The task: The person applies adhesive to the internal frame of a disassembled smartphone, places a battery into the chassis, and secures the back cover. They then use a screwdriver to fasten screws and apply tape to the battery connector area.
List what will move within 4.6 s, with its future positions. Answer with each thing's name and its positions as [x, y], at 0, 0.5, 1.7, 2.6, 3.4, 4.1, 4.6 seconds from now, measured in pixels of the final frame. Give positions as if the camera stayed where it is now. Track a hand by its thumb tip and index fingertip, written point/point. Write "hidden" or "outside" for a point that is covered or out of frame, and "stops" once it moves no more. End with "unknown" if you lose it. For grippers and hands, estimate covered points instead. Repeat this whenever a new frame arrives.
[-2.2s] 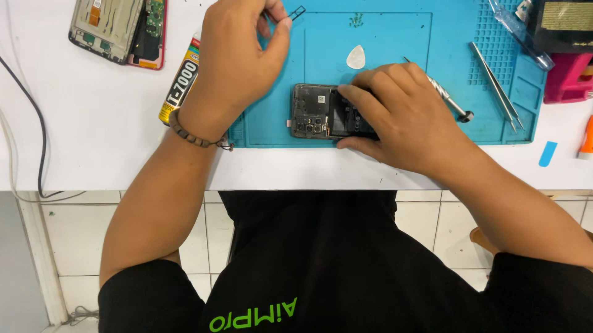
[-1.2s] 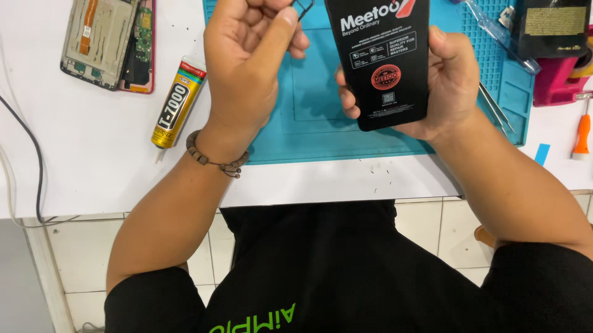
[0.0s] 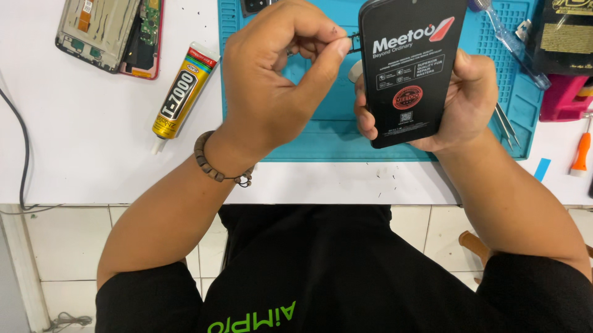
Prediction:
black smartphone with open back: [410, 67] [403, 67] [397, 77] [394, 66] [386, 63] [354, 111] [339, 134]
left hand: [341, 39]/[334, 48] [340, 37]/[332, 43] [348, 51]/[361, 6] [359, 65]/outside [358, 64]/outside [342, 145]/[339, 81] [337, 159]/[337, 123]
right hand: [455, 52]/[366, 73] [451, 50]/[366, 73] [446, 60]/[360, 80] [448, 53]/[362, 60] [450, 48]/[352, 61] [390, 122]/[372, 101] [361, 144]/[349, 128]

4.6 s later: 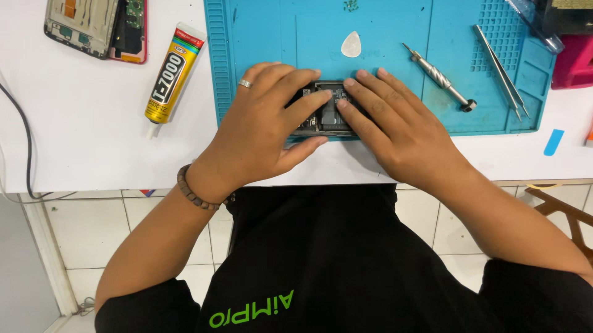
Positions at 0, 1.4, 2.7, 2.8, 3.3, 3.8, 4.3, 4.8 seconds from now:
pink tape dispenser: [574, 63] [574, 63] hidden hidden [291, 26] [290, 32] [294, 32] [316, 49]
piece of clear tape: hidden hidden hidden hidden hidden [333, 46] [344, 68] [402, 90]
left hand: [330, 135]/[328, 97] [329, 133]/[330, 105] [326, 122]/[325, 89] [319, 112]/[318, 81] [308, 91]/[310, 62] [319, 89]/[317, 42] [319, 79]/[332, 48] [302, 47]/[342, 10]
right hand: [355, 119]/[341, 102] [374, 135]/[383, 116] unknown

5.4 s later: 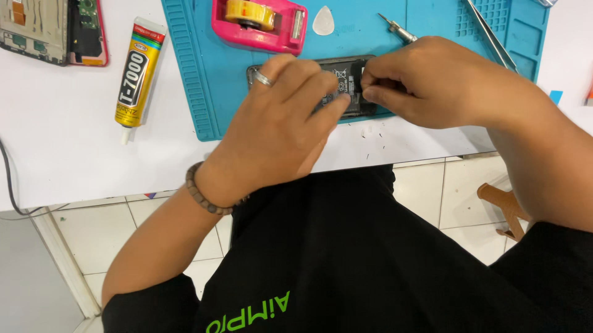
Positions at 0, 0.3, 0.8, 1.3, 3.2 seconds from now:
black smartphone with open back: [332, 81] [325, 76] [325, 76] [321, 75] [313, 90]
pink tape dispenser: [259, 22] [259, 22] [259, 22] [259, 22] outside
left hand: [327, 109]/[342, 97] [333, 111]/[351, 98] [339, 105]/[347, 99] [332, 111]/[347, 99] outside
right hand: [374, 90]/[385, 103] [372, 96]/[381, 106] [368, 100]/[383, 101] [382, 104]/[401, 97] outside/[583, 43]

